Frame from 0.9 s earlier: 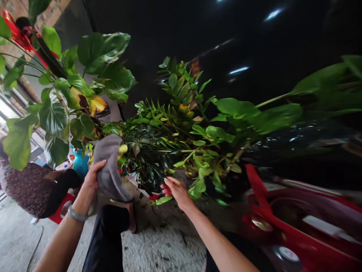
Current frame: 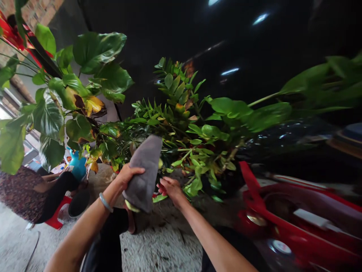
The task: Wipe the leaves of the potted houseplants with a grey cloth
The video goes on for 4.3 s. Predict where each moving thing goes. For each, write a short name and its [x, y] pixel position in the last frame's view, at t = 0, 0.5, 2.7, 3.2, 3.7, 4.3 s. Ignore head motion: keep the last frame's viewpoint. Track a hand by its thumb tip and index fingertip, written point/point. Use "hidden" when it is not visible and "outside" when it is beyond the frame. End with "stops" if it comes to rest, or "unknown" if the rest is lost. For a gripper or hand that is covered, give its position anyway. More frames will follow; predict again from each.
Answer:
grey and yellow cloth: [144, 174] [141, 163] [113, 166] [116, 173] [119, 182] [131, 148]
left hand: [145, 172]/[143, 168] [142, 165]/[140, 161] [113, 169]/[113, 167] unknown

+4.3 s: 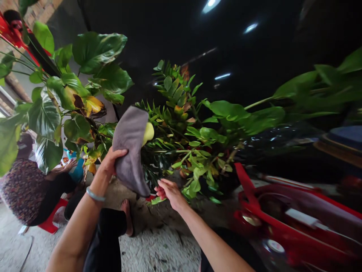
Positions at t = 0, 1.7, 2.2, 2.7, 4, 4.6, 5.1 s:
grey and yellow cloth: [131, 150] hidden hidden [126, 161] [134, 210] [123, 194] [123, 210]
right hand: [155, 181]/[158, 185] [154, 181]/[157, 184] [154, 181]/[157, 185] [155, 181]/[158, 185] [136, 216]/[141, 200] [120, 183]/[126, 177] [120, 197]/[125, 190]

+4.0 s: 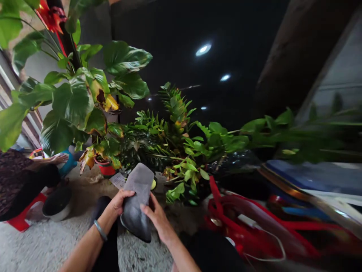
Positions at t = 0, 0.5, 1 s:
grey and yellow cloth: [138, 201] [133, 184] [128, 199]
left hand: [136, 195]/[136, 192] [113, 170]/[120, 175] [117, 164]/[118, 161]
right hand: [141, 204]/[142, 194] [131, 173]/[134, 171] [126, 188]/[130, 183]

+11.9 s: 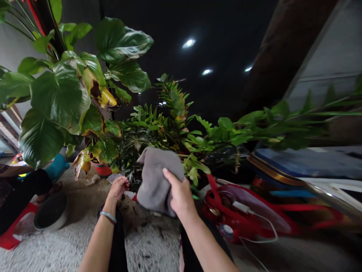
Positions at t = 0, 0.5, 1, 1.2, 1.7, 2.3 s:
grey and yellow cloth: [159, 181] [128, 203] [144, 202] [152, 183] [157, 251] [157, 261]
left hand: [129, 179]/[126, 182] [121, 178]/[124, 185] unknown
right hand: [160, 172]/[162, 171] [131, 180]/[130, 180] [146, 180]/[145, 181] [151, 174]/[152, 175] [161, 232]/[159, 232] [158, 233]/[154, 231]

